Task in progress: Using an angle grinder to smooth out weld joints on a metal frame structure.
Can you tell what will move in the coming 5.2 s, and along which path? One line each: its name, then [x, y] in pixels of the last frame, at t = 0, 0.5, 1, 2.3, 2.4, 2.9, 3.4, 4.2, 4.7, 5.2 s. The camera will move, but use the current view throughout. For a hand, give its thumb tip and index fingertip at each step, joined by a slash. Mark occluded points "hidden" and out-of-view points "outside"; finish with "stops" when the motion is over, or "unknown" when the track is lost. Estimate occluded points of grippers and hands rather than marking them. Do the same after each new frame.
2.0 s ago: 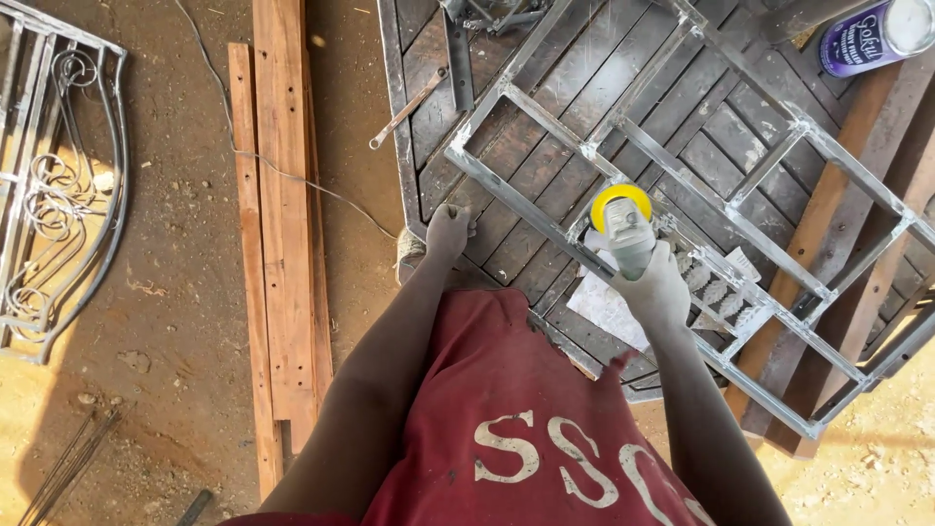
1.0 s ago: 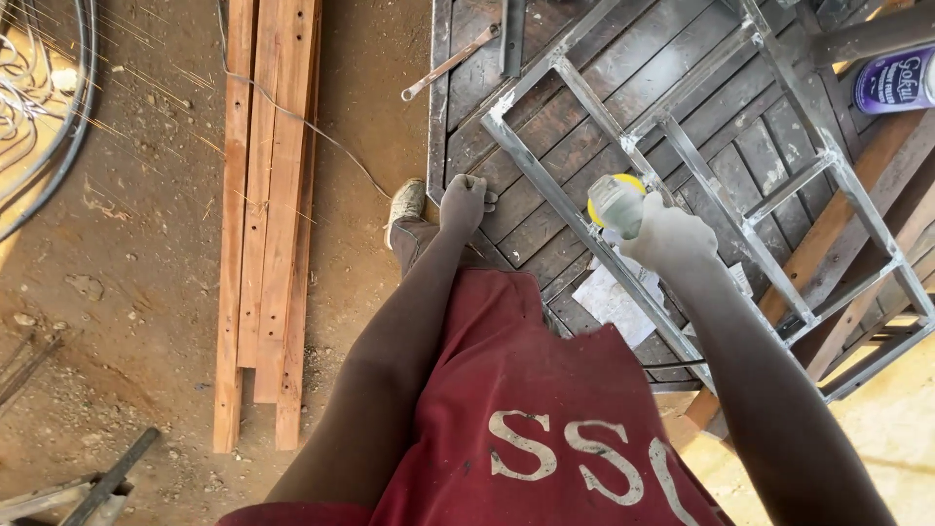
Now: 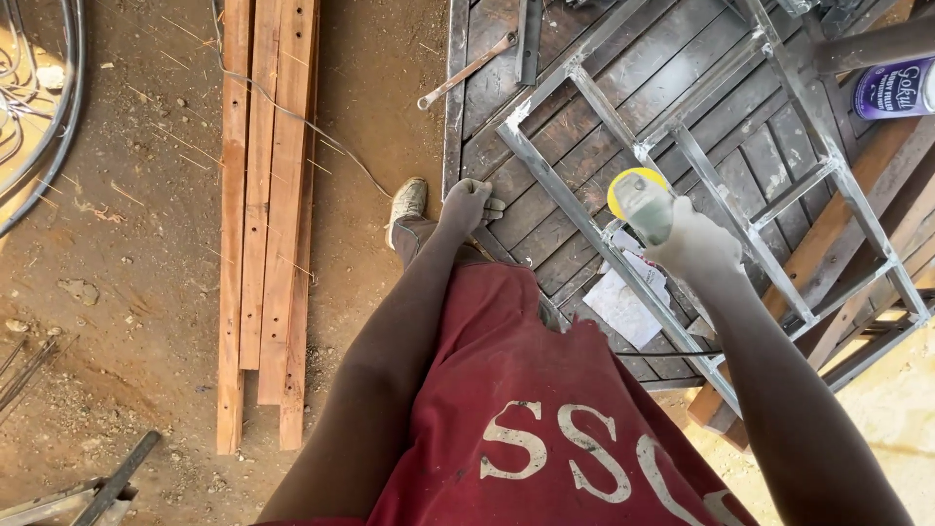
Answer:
angle grinder with yellow disc: [647, 210] [643, 246] [698, 240] [623, 191] [598, 177] [555, 163] [552, 173] [542, 200] [541, 209] [530, 209]
left hand: [495, 182]/[494, 194] [486, 187]/[486, 196] [447, 215]/[446, 226] [474, 196]/[484, 182] [453, 187]/[459, 173] [365, 295]/[367, 298] [383, 313]/[382, 315] [380, 322]/[381, 324] [378, 327]/[379, 330] [372, 328]/[373, 330]
right hand: [646, 249]/[679, 226] [629, 276]/[660, 263] [667, 261]/[701, 256] [593, 222]/[634, 210] [577, 216]/[617, 193] [551, 207]/[574, 177] [547, 215]/[571, 181] [541, 239]/[562, 204] [543, 247]/[563, 211] [541, 248]/[556, 206]

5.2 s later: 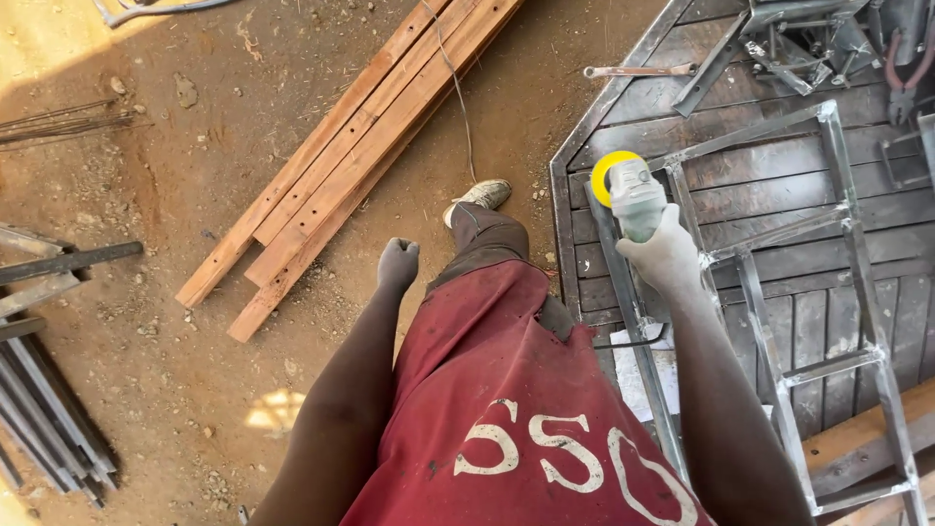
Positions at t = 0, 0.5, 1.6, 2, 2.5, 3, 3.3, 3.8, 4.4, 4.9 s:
angle grinder with yellow disc: [637, 206] [648, 166] [659, 194] [646, 198] [713, 232] [719, 403] [721, 410] [666, 257] [709, 173] [801, 137]
left hand: [415, 245]/[413, 251] [412, 246]/[410, 252] [393, 251]/[392, 256] [395, 239]/[394, 245] [433, 228]/[429, 231] [581, 215]/[590, 186] [559, 250]/[545, 250] [698, 319]/[643, 325] [735, 211]/[657, 234] [845, 146]/[757, 171]
right hand: [626, 244]/[660, 219] [642, 204]/[676, 175] [641, 238]/[676, 214] [637, 240]/[670, 217] [687, 250]/[714, 249] [764, 404]/[726, 376] [744, 401]/[732, 376] [652, 271]/[654, 279] [672, 184]/[690, 207] [723, 153]/[715, 179]

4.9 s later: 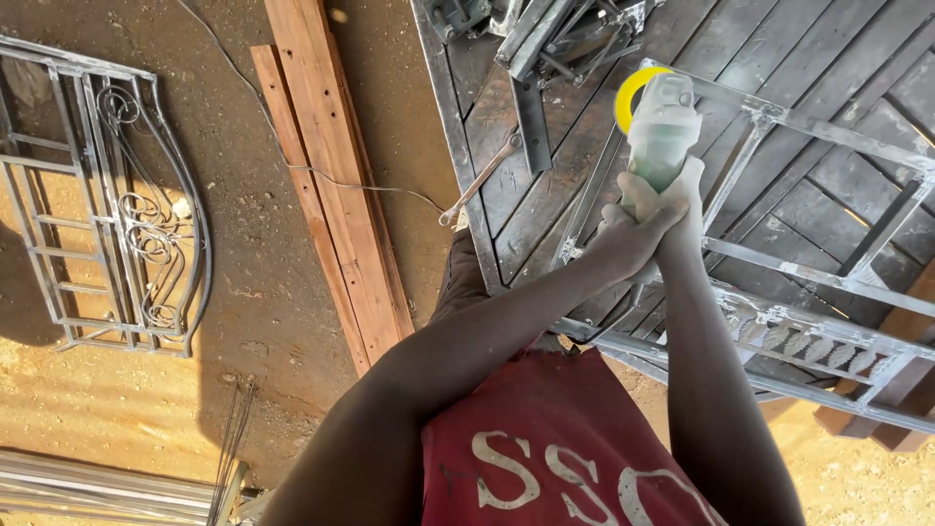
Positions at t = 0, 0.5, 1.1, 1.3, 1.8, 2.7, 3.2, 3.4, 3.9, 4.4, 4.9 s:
angle grinder with yellow disc: [662, 143] [665, 139] [731, 129] [787, 145] [701, 291] [774, 440] [817, 472] [788, 424] [743, 380] [870, 450] [853, 431]
rectangular welded metal frame with leaf ornaments: [844, 281] [844, 281] [844, 281] [844, 281] [844, 281] [800, 267] [721, 294] [735, 307] [745, 319] stops
left hand: [696, 215]/[644, 232] [712, 200]/[659, 223] [760, 183]/[699, 196] [815, 198]/[739, 205] [744, 375]/[678, 354] [577, 340]/[574, 340] [545, 342]/[542, 333] [680, 417]/[651, 394] [756, 449]/[689, 414] outside/[807, 464] [873, 523]/[792, 448]
right hand: [606, 197]/[622, 200] [639, 196]/[672, 192] [732, 167]/[737, 182] [790, 174]/[763, 183] [665, 293]/[700, 296] [747, 439]/[753, 434] [793, 464]/[786, 454] [752, 432]/[772, 431] [724, 419]/[740, 397] [790, 436]/[817, 434] [790, 425]/[816, 424]

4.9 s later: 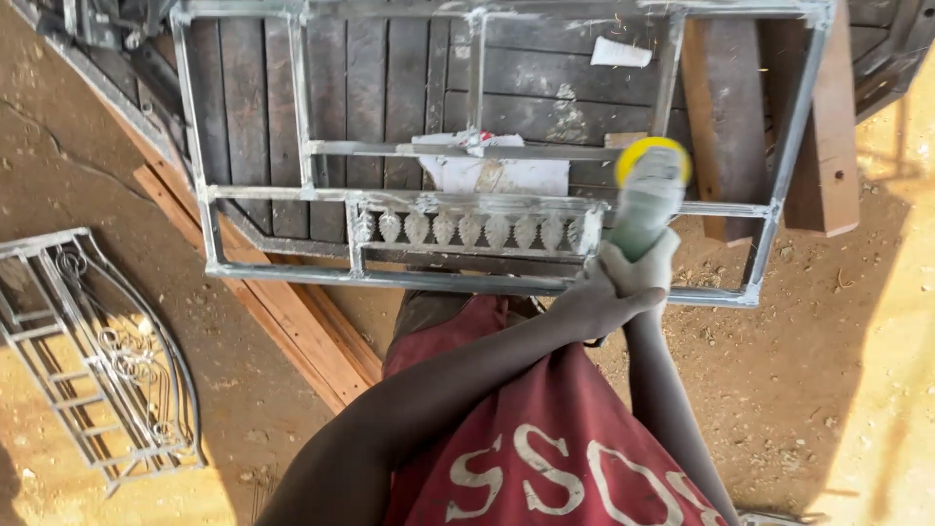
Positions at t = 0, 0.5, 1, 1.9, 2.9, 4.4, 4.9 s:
angle grinder with yellow disc: [646, 209] [630, 210] [629, 207] [662, 216] [669, 191] [520, 79] [537, 22]
left hand: [660, 291]/[597, 265] [646, 289]/[590, 268] [633, 282]/[582, 271] [444, 167]/[428, 160] [419, 167]/[423, 185] [423, 170]/[420, 176] [416, 167]/[416, 179]
right hand: [602, 245]/[645, 233] [597, 244]/[642, 232] [588, 243]/[637, 233] [628, 230]/[661, 229] [646, 226]/[674, 203] [525, 139]/[543, 81] [532, 82]/[567, 27]

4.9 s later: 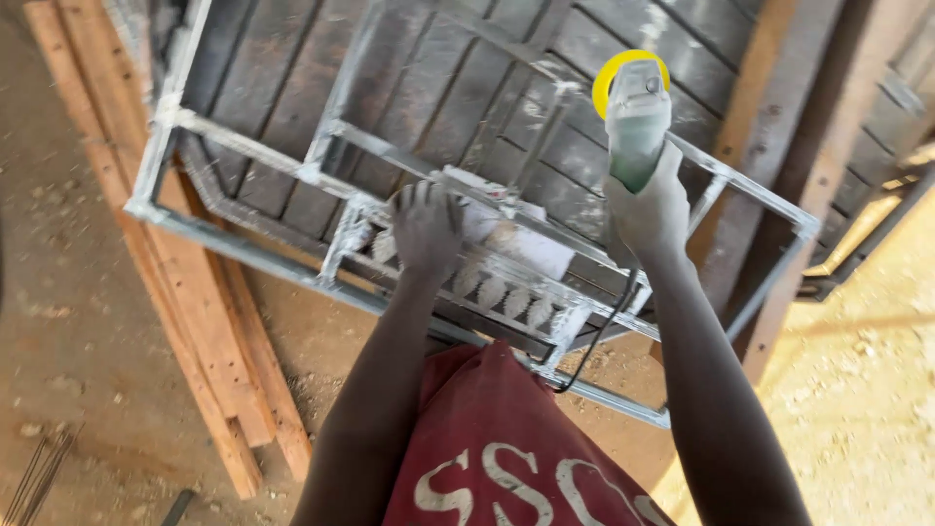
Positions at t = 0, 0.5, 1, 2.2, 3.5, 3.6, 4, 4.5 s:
angle grinder with yellow disc: [637, 134] [839, 275] [779, 355] [684, 464] [706, 439] [704, 411] [638, 382] [604, 360]
left hand: [451, 198]/[444, 209] [450, 196]/[443, 208] [453, 197]/[446, 207] [457, 204]/[444, 209] [459, 204]/[447, 206] [460, 203]/[448, 207] [458, 204]/[448, 208] [424, 212]/[424, 208]
right hand: [609, 184]/[658, 151] [809, 278]/[835, 286] [755, 372]/[770, 368] [660, 458]/[679, 467] [672, 438]/[700, 449] [663, 417]/[702, 426] [606, 411]/[648, 395] [571, 397]/[613, 376]

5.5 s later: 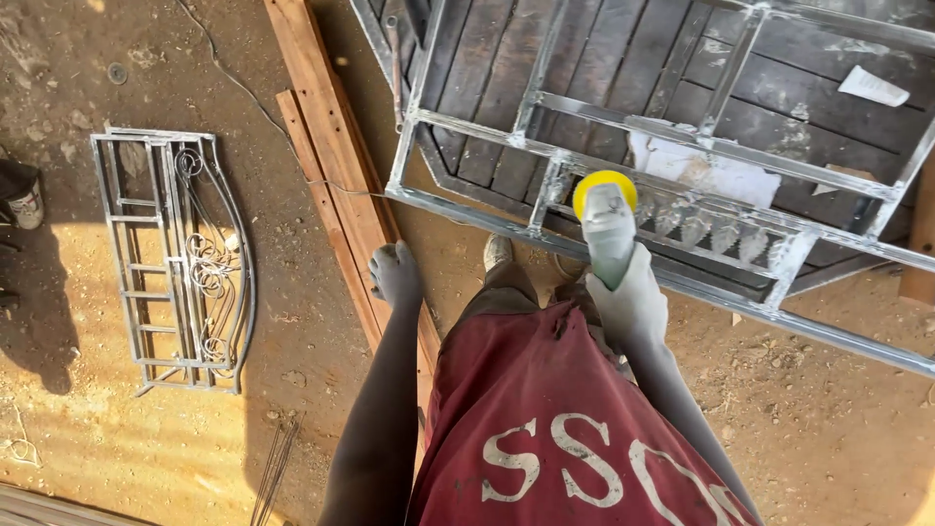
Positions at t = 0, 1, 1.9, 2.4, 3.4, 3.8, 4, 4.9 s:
angle grinder with yellow disc: [609, 237] [676, 257] [928, 478] [814, 509] [850, 228] [849, 219] [850, 216] [802, 192]
rectangular welded metal frame with leaf ornaments: [703, 140] [703, 140] [702, 143] [806, 163] outside outside [929, 129] [748, 64]
left hand: [399, 245]/[396, 255] [389, 273]/[390, 279] [606, 280]/[609, 261] [730, 299]/[695, 259] outside outside outside outside
right hand: [595, 280]/[632, 253] [644, 297]/[688, 285] outside/[924, 467] [843, 510]/[819, 486] [808, 237]/[812, 240] [829, 208]/[816, 228] [824, 207]/[814, 228] [760, 204]/[784, 225]

